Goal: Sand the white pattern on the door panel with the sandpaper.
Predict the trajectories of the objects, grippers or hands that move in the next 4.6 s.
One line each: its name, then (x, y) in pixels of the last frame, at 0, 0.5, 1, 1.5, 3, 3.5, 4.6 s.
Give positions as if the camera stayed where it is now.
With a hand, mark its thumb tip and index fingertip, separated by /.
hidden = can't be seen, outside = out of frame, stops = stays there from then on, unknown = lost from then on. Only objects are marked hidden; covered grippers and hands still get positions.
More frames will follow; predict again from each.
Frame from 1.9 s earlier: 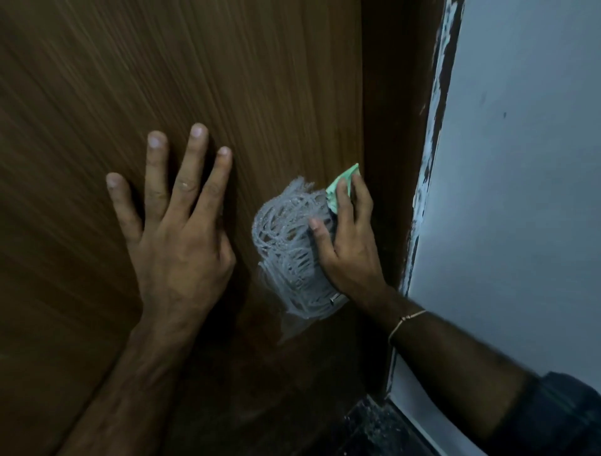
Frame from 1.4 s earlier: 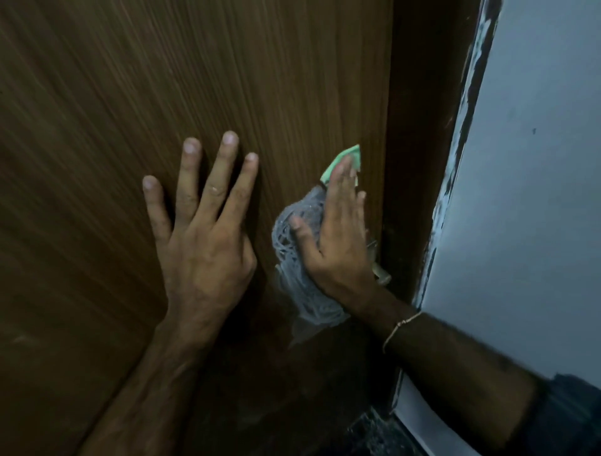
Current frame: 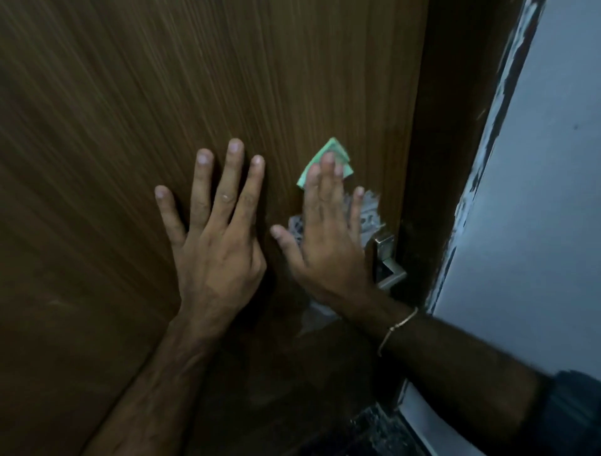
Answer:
small green sandpaper: (326, 162) (311, 209) (389, 191) (389, 191) (296, 204) (385, 187) (320, 165)
left hand: (248, 213)/(247, 152) (244, 223)/(251, 158) (242, 223)/(249, 161) (243, 225)/(250, 161) (248, 216)/(243, 163) (244, 219)/(245, 163) (250, 217)/(243, 163)
right hand: (279, 221)/(317, 168) (287, 260)/(308, 207) (343, 219)/(388, 187) (341, 210)/(389, 183) (259, 267)/(282, 211) (336, 217)/(382, 183) (274, 221)/(309, 169)

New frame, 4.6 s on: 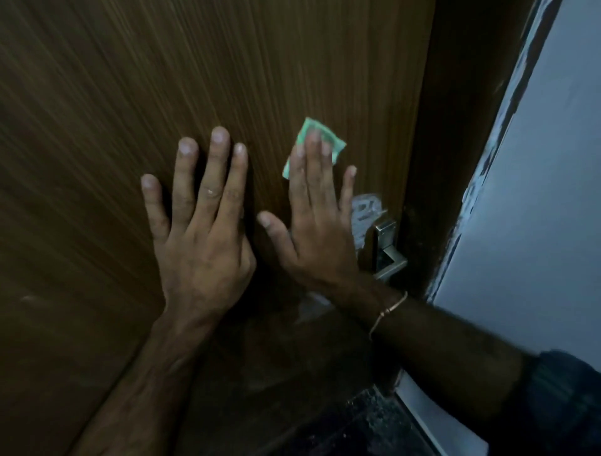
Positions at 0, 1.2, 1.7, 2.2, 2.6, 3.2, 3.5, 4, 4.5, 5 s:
small green sandpaper: (315, 145) (317, 217) (367, 186) (389, 184) (390, 201) (357, 178) (319, 179) (356, 129) (394, 193) (384, 203)
left hand: (237, 202)/(226, 141) (227, 214)/(223, 145) (231, 217)/(227, 149) (234, 219)/(229, 150) (230, 213)/(228, 144) (229, 211)/(228, 140) (233, 218)/(228, 144) (227, 206)/(222, 138) (221, 206)/(215, 139) (231, 209)/(217, 144)
right hand: (264, 207)/(302, 148) (280, 270)/(308, 215) (315, 226)/(359, 181) (340, 218)/(383, 180) (350, 229)/(392, 195) (305, 223)/(353, 176) (274, 237)/(309, 177) (309, 184)/(347, 131) (354, 222)/(389, 186) (354, 218)/(390, 192)

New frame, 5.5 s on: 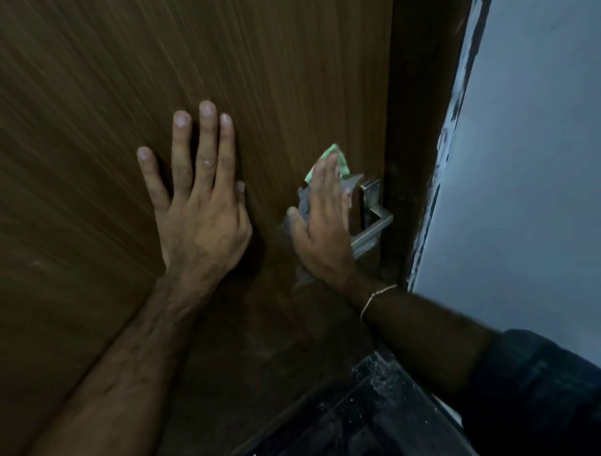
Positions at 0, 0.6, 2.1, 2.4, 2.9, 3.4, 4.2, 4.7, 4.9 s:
small green sandpaper: (328, 163) (330, 171) (371, 170) (380, 166) (381, 160) (338, 176) (340, 192) (327, 201) (295, 212)
left hand: (235, 178)/(214, 117) (253, 192)/(226, 133) (265, 202)/(232, 141) (269, 202)/(234, 141) (266, 205)/(233, 143) (264, 203)/(234, 142) (256, 205)/(234, 148) (255, 205)/(233, 144) (251, 208)/(234, 148)
right hand: (300, 201)/(330, 158) (291, 209)/(326, 169) (344, 155)/(376, 161) (359, 141)/(375, 162) (358, 145)/(364, 160) (298, 193)/(339, 169) (310, 204)/(345, 179) (292, 229)/(326, 192) (272, 267)/(292, 204)

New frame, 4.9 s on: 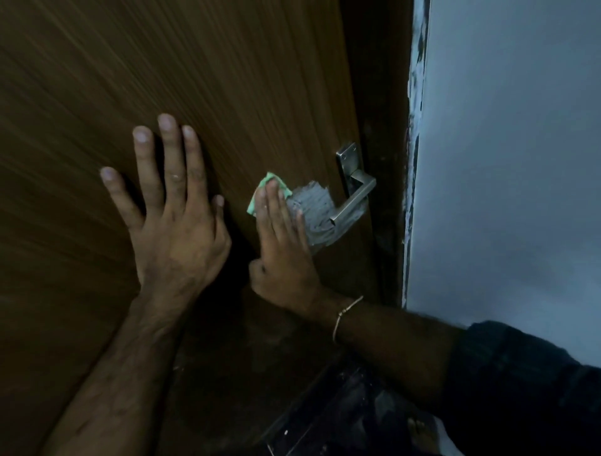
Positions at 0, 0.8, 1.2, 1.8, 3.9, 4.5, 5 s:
small green sandpaper: (269, 192) (281, 199) (292, 186) (313, 183) (312, 242) (311, 212) (315, 205)
left hand: (217, 195)/(179, 131) (207, 195)/(178, 133) (221, 200)/(189, 143) (224, 200)/(194, 142) (219, 202)/(187, 145) (225, 203)/(197, 146) (224, 204)/(196, 145)
right hand: (256, 254)/(264, 184) (266, 257)/(278, 192) (264, 244)/(296, 179) (268, 230)/(312, 174) (280, 269)/(314, 232) (265, 247)/(310, 199) (279, 249)/(318, 197)

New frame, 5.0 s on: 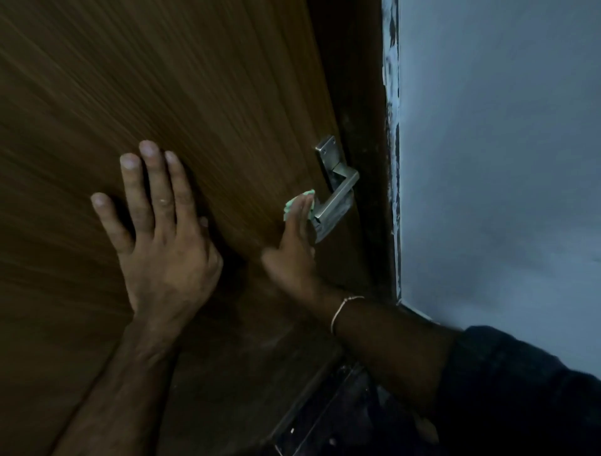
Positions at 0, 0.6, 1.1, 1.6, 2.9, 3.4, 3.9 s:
small green sandpaper: (299, 205) (319, 237) (314, 226) (313, 202) hidden (307, 209) (324, 99)
right hand: (265, 254)/(301, 196) (287, 250)/(313, 230) (298, 248)/(300, 231) (295, 254)/(316, 194) (331, 217)/(352, 188) (278, 256)/(314, 197) (264, 108)/(317, 90)

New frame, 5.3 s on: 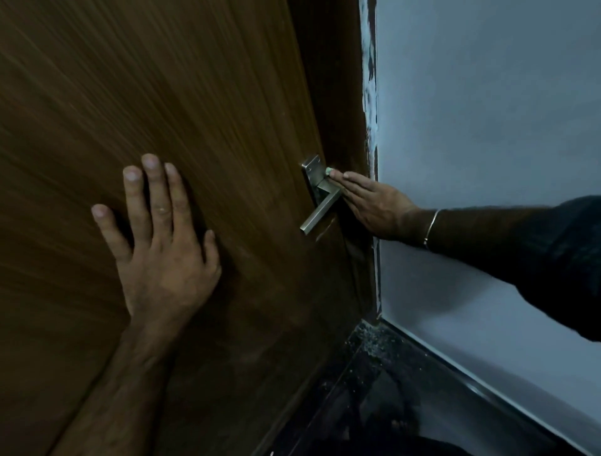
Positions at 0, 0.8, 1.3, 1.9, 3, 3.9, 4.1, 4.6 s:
small green sandpaper: (330, 173) (339, 208) (323, 235) (288, 255) hidden (326, 143) (303, 164) (304, 169)
right hand: (358, 208)/(336, 187) (316, 251)/(326, 209) (315, 251)/(318, 235) (292, 248)/(294, 239) (303, 161)/(297, 151) (337, 131)/(333, 122) (310, 151)/(308, 142) (309, 164)/(301, 156)

